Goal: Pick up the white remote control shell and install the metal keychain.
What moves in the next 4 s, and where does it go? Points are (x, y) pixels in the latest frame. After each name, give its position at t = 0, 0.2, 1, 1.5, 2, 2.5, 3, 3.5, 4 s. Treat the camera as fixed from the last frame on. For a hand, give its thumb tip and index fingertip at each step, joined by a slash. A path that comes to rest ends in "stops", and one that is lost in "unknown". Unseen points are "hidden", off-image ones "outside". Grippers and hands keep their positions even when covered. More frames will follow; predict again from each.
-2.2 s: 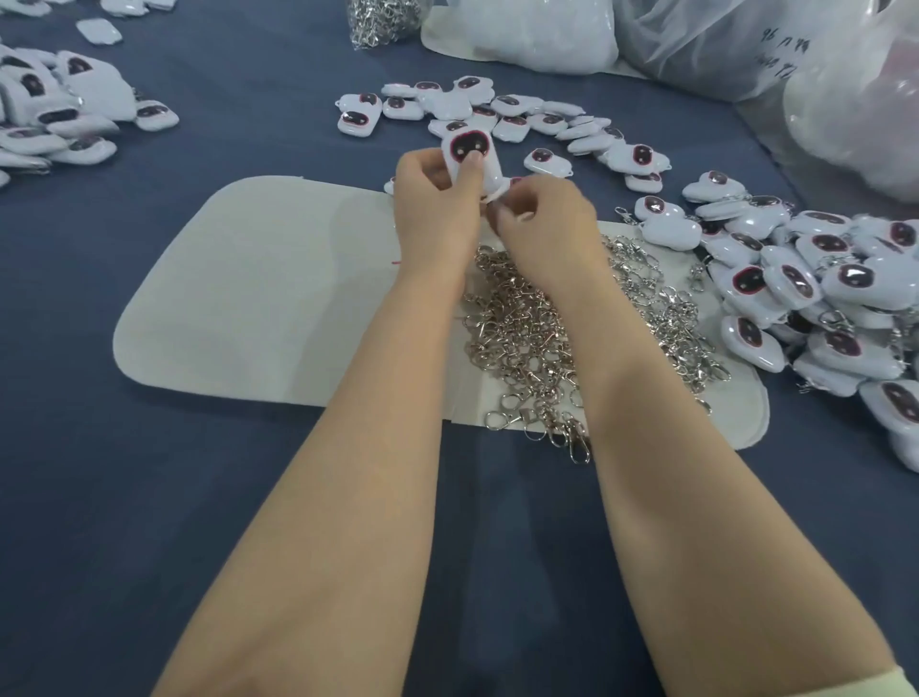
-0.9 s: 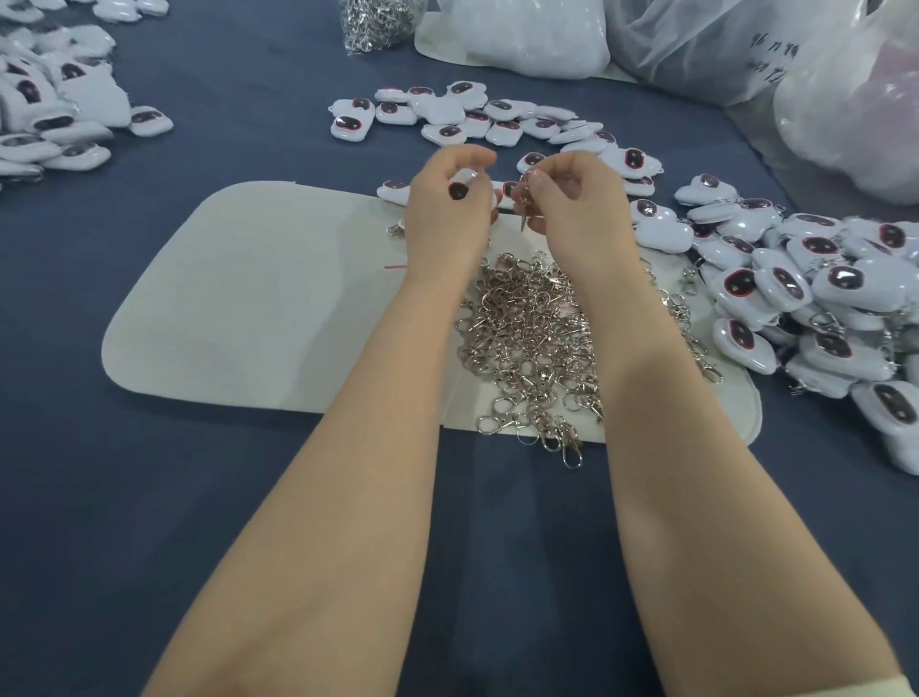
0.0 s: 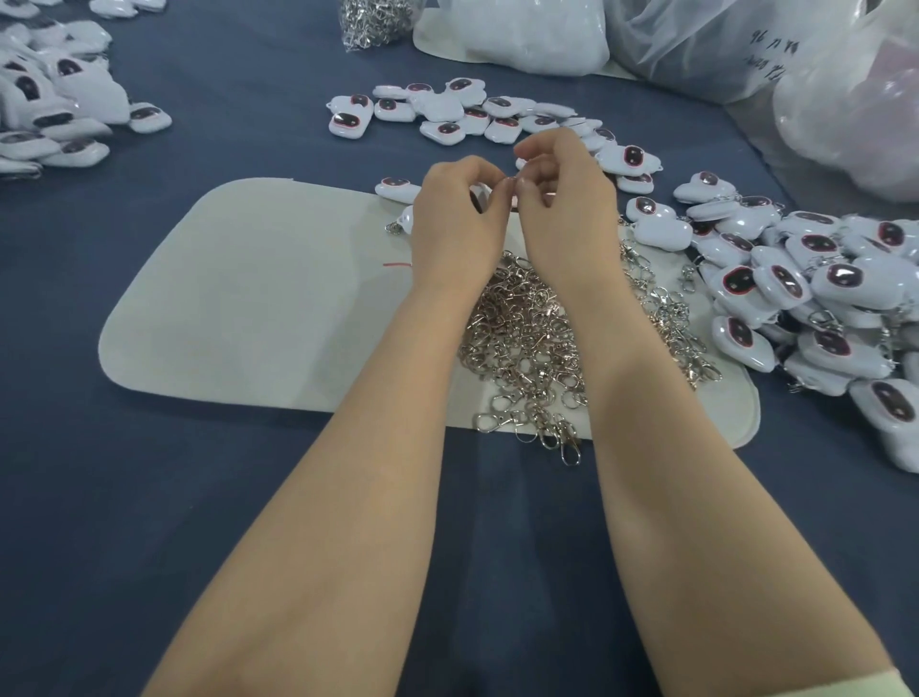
left hand: (503, 178)/(508, 187) (494, 178)/(501, 184) (489, 177)/(508, 201) (487, 179)/(494, 185) (488, 178)/(493, 183) (494, 186)/(501, 188) (496, 180)/(501, 185) (495, 189)/(501, 186) (490, 192)/(498, 192)
right hand: (535, 186)/(515, 155) (524, 187)/(505, 169) (514, 183)/(506, 172) (519, 186)/(510, 171) (520, 194)/(507, 177) (521, 192)/(515, 176) (523, 195)/(510, 180) (521, 197)/(516, 181) (517, 200)/(514, 189)

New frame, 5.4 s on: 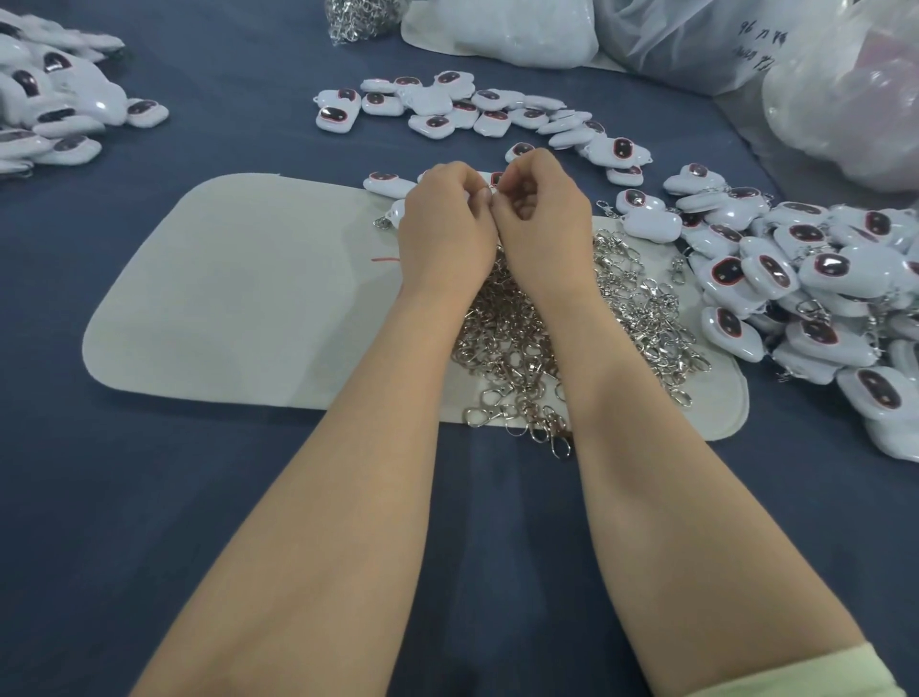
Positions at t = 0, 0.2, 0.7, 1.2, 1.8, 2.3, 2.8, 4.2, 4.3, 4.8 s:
white remote shell with dark red button panel: hidden hidden (472, 197) (474, 199) (482, 193) (474, 194) (465, 182) (472, 178) (472, 179) (479, 180)
metal keychain clasp: (494, 190) (494, 189) (518, 203) (520, 209) (511, 218) (506, 212) (501, 183) (498, 175) (500, 172) (509, 190)
left hand: (474, 184)/(482, 190) (477, 185)/(485, 191) (495, 182)/(465, 158) (491, 198)/(462, 162) (493, 183)/(482, 169) (481, 181)/(468, 164) (472, 168)/(450, 162) (458, 169)/(466, 181) (462, 173)/(467, 181) (466, 167)/(468, 178)
right hand: (499, 200)/(500, 191) (499, 202)/(500, 192) (534, 200)/(533, 189) (533, 201)/(531, 190) (528, 202)/(527, 189) (525, 203)/(516, 193) (505, 184)/(498, 173) (499, 181)/(495, 168) (501, 180)/(495, 165) (520, 162)/(513, 168)

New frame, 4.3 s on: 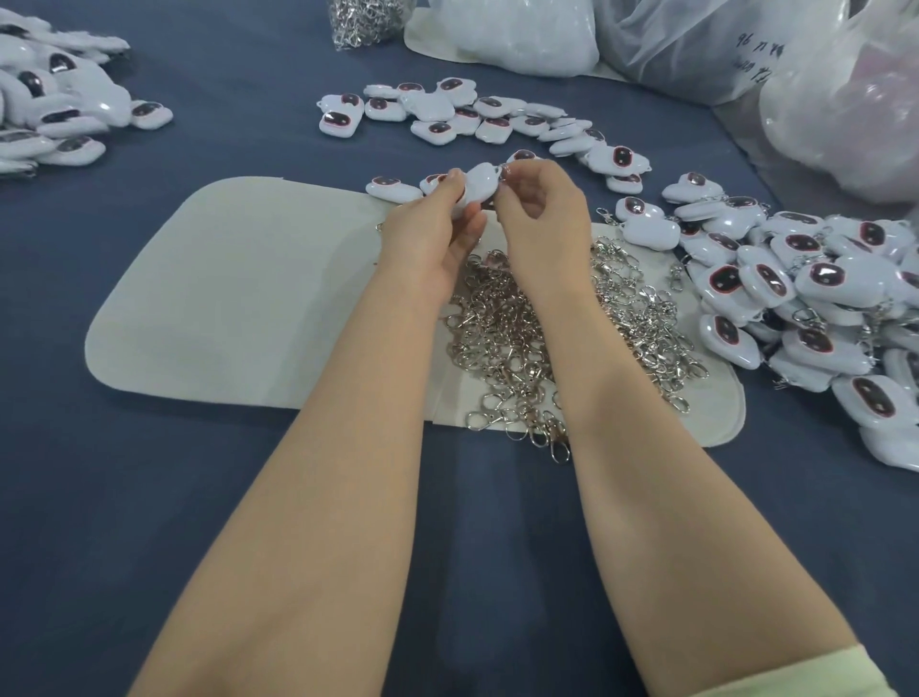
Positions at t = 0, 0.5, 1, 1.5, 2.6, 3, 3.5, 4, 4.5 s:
white remote shell with dark red button panel: (474, 185) (480, 187) (487, 165) (473, 179) (474, 158) (453, 178) (744, 216) (732, 188) (732, 188)
metal keychain clasp: (501, 180) (511, 197) (508, 204) (502, 173) (496, 217) (483, 230) (774, 180) hidden hidden
left hand: (463, 180)/(468, 187) (468, 173)/(470, 185) (494, 167)/(500, 141) (456, 169)/(460, 185) (481, 151)/(487, 129) (461, 169)/(469, 152) (437, 160)/(442, 154) (455, 177)/(456, 158) (489, 166)/(491, 154)
right hand: (502, 187)/(497, 172) (521, 170)/(514, 175) (516, 197)/(506, 204) (503, 181)/(503, 172) (513, 192)/(503, 201) (496, 174)/(480, 181) (636, 182)/(626, 183) (521, 182)/(536, 161) (523, 187)/(535, 190)

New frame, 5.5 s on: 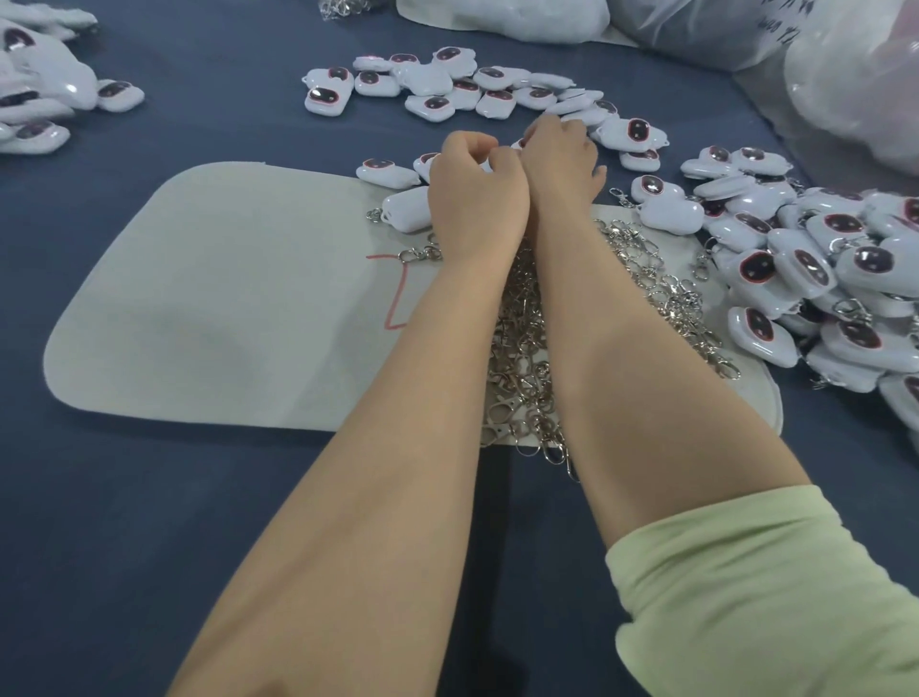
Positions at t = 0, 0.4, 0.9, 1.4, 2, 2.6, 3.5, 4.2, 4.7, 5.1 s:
white remote shell with dark red button panel: (526, 147) (524, 147) (521, 148) (476, 174) (478, 171) (458, 176) (478, 190) stops
metal keychain clasp: hidden hidden hidden hidden (518, 243) (529, 151) (522, 165) (502, 169) (512, 197) (514, 191)
left hand: (490, 151)/(494, 138) (494, 152)/(501, 139) (483, 151)/(490, 142) (467, 169)/(456, 156) (486, 168)/(459, 150) (449, 160)/(470, 147) (505, 167)/(508, 177) (490, 149)/(492, 170) (497, 176)/(501, 177) (493, 176)/(501, 180)
right hand: (514, 152)/(528, 135) (512, 155)/(526, 152) (510, 138)/(525, 131) (530, 185)/(527, 129) (518, 227)/(508, 226) (547, 158)/(536, 145) (537, 175)/(533, 154) (511, 181)/(500, 164) (514, 173)/(520, 161) (512, 175)/(526, 165)

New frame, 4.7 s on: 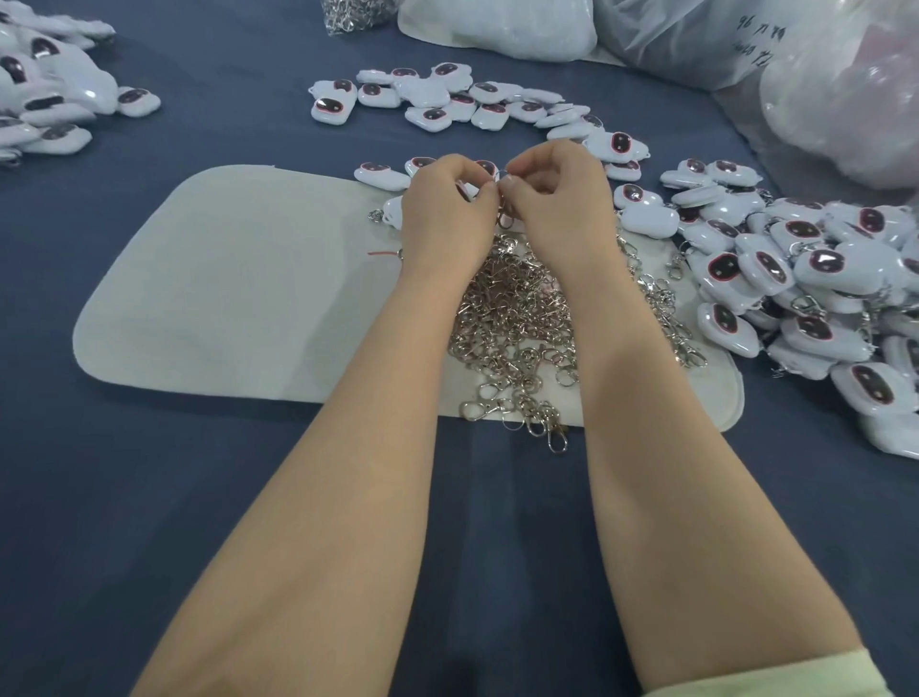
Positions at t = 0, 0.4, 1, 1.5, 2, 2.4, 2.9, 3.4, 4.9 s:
left hand: (488, 182)/(493, 183) (485, 181)/(493, 185) (477, 180)/(482, 181) (471, 180)/(474, 181) (476, 184)/(477, 178) (473, 186)/(474, 182) (478, 186)/(479, 179) (476, 181)/(480, 175) (483, 176)/(452, 134)
right hand: (505, 180)/(509, 169) (502, 182)/(514, 172) (499, 186)/(507, 177) (495, 196)/(498, 186) (499, 192)/(504, 183) (502, 199)/(501, 185) (498, 190)/(503, 185) (498, 194)/(499, 181) (519, 194)/(518, 184)

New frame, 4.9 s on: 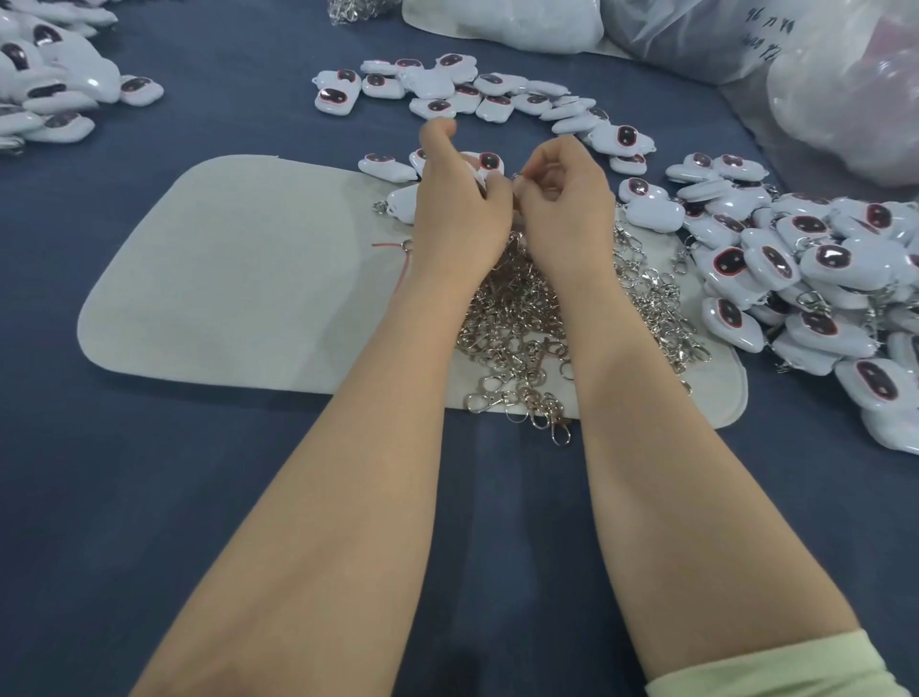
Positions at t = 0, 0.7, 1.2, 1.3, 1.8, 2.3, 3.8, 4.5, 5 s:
white remote shell with dark red button panel: (478, 181) (488, 169) (494, 184) (493, 185) (491, 185) (488, 185) (485, 144) (476, 165) (472, 140)
metal keychain clasp: (517, 194) (523, 196) (527, 193) (524, 192) (521, 190) (516, 193) (506, 187) (497, 165) (500, 173)
left hand: (489, 167)/(458, 125) (503, 179)/(497, 155) (503, 171)/(491, 159) (502, 172)/(488, 161) (502, 172)/(485, 163) (500, 173)/(483, 164) (488, 150)/(491, 113) (470, 163)/(469, 169) (478, 142)/(475, 103)
right hand: (525, 186)/(525, 175) (547, 180)/(545, 172) (545, 180)/(540, 172) (541, 181)/(536, 172) (541, 183)/(533, 172) (532, 190)/(522, 179) (520, 170)/(514, 174) (507, 159)/(503, 157) (514, 166)/(505, 175)

